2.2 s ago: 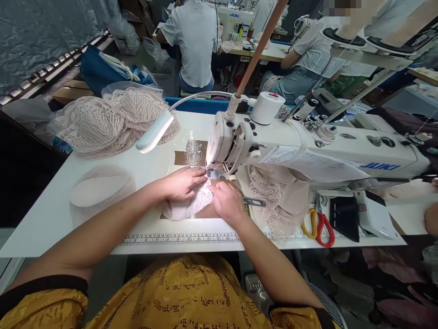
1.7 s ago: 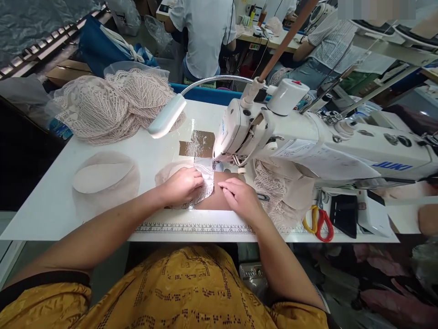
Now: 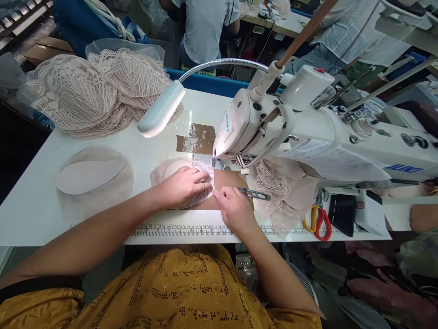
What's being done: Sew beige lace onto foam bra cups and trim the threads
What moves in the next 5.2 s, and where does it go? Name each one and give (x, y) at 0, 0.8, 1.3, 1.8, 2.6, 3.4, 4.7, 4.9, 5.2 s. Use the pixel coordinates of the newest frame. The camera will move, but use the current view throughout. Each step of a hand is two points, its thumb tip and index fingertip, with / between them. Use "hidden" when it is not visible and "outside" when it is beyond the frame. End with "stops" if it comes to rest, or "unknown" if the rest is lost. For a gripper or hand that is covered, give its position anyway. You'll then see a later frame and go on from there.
beige lace foam bra cup: (181, 178) (185, 173) (185, 161) (186, 155) hidden (188, 188) (189, 179) (189, 175) (189, 171)
left hand: (202, 190)/(213, 185) (200, 177)/(213, 172) (203, 176)/(213, 172) (202, 168)/(213, 166) unknown
right hand: (224, 199)/(213, 193) (222, 191)/(212, 186) (221, 183)/(212, 177) (220, 179)/(211, 169) (223, 178)/(213, 171) (220, 179)/(212, 171) stops

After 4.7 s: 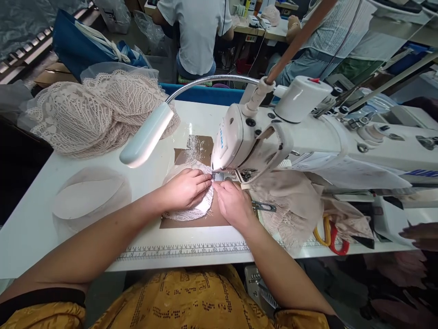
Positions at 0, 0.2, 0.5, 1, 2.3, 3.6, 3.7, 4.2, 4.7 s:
beige lace foam bra cup: (188, 194) (188, 190) (188, 185) (189, 179) (186, 171) (183, 172) (183, 173) (182, 172) (180, 169)
left hand: (207, 192)/(213, 183) (206, 191)/(213, 184) (204, 191)/(213, 184) (206, 190)/(214, 182) (205, 194)/(206, 193) (205, 191)/(211, 181) (205, 191)/(209, 181) (207, 196)/(212, 193) (204, 194)/(212, 187)
right hand: (220, 192)/(212, 183) (220, 191)/(212, 183) (219, 192)/(212, 183) (219, 192)/(211, 187) (219, 193)/(209, 188) (222, 191)/(213, 182) (223, 191)/(213, 181) (220, 197)/(211, 193) (221, 193)/(212, 182)

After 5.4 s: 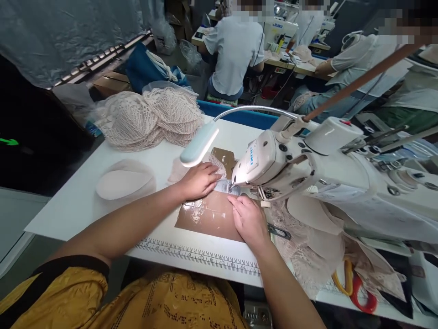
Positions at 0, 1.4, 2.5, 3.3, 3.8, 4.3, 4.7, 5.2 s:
beige lace foam bra cup: (194, 170) (183, 163) stops
beige lace foam bra cup: (125, 184) (213, 234) (211, 217) (211, 222) (210, 213) (208, 211) (208, 204) (206, 201)
left hand: (216, 183)/(221, 178) (216, 205)/(227, 197) (219, 183)/(221, 186) (223, 207)/(230, 192) (218, 201)/(228, 192) (225, 209)/(228, 203) (219, 201)/(226, 196) (224, 208)/(234, 204)
right hand: (236, 206)/(227, 197) (231, 216)/(227, 218) (229, 210)/(227, 200) (232, 208)/(230, 197) (234, 206)/(231, 196) (238, 210)/(228, 203) (237, 207)/(227, 199) (241, 206)/(231, 197)

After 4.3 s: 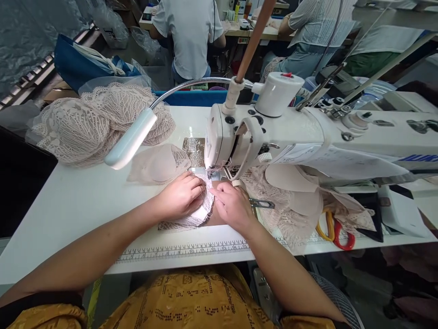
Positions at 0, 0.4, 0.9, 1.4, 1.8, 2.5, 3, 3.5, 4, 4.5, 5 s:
beige lace foam bra cup: (186, 206) (185, 199) (182, 196) (183, 194) (184, 192) (185, 183) stops
left hand: (205, 198)/(207, 192) (198, 192)/(204, 185) (203, 198)/(214, 190) (201, 195)/(212, 186) (202, 192)/(211, 185) (201, 188)/(208, 178) (199, 198)/(196, 191) (196, 187)/(186, 194) (200, 195)/(207, 190) stops
right hand: (218, 195)/(208, 192) (218, 193)/(207, 188) (220, 191)/(210, 185) (218, 190)/(208, 183) (216, 189)/(209, 182) (217, 191)/(208, 182) (218, 194)/(207, 187) (215, 195)/(205, 193) (217, 197)/(205, 194) (218, 196)/(207, 193) (219, 194)/(208, 188)

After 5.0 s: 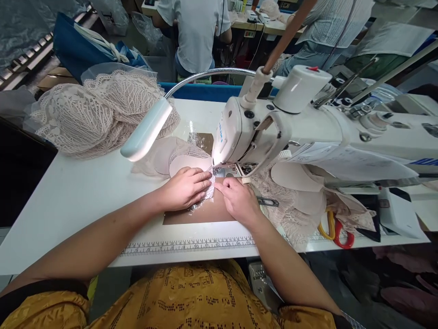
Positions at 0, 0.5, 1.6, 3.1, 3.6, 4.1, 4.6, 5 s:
beige lace foam bra cup: (191, 175) (191, 174) (190, 174) (191, 171) (188, 167) (189, 178) (189, 185) (190, 182)
left hand: (206, 194)/(213, 184) (204, 195)/(212, 192) (203, 197)/(212, 197) (202, 185)/(214, 181) (201, 179)/(213, 174) (199, 183)/(205, 175) (210, 193)/(213, 188) (212, 192)/(216, 183)
right hand: (225, 190)/(213, 185) (222, 197)/(211, 197) (224, 196)/(212, 195) (223, 189)/(214, 183) (223, 188)/(213, 179) (227, 187)/(218, 182) (221, 198)/(214, 195) (219, 199)/(215, 199)

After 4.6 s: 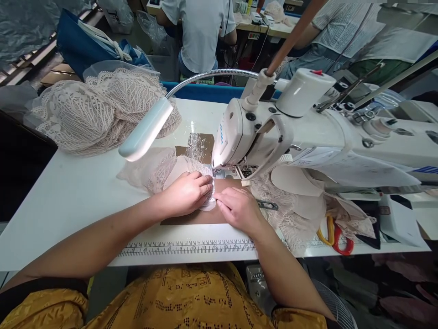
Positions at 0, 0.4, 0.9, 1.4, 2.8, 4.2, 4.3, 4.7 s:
beige lace foam bra cup: (188, 186) (189, 183) (190, 180) (188, 174) (186, 206) (186, 223) (186, 225) (185, 227)
dark metal thread snips: (266, 205) (266, 205) (266, 205) (266, 205) (248, 202) (211, 195) stops
left hand: (209, 195)/(212, 189) (211, 193)/(215, 185) (209, 192)/(214, 184) (206, 186)/(212, 181) (196, 236)/(208, 236) (198, 198)/(203, 195) (198, 200)/(203, 197) (201, 203)/(201, 202)
right hand: (220, 200)/(213, 197) (218, 200)/(214, 200) (222, 198)/(213, 193) (222, 197)/(212, 189) (259, 209)/(246, 198) (205, 199)/(200, 188) (204, 200)/(199, 190) (204, 197)/(201, 193)

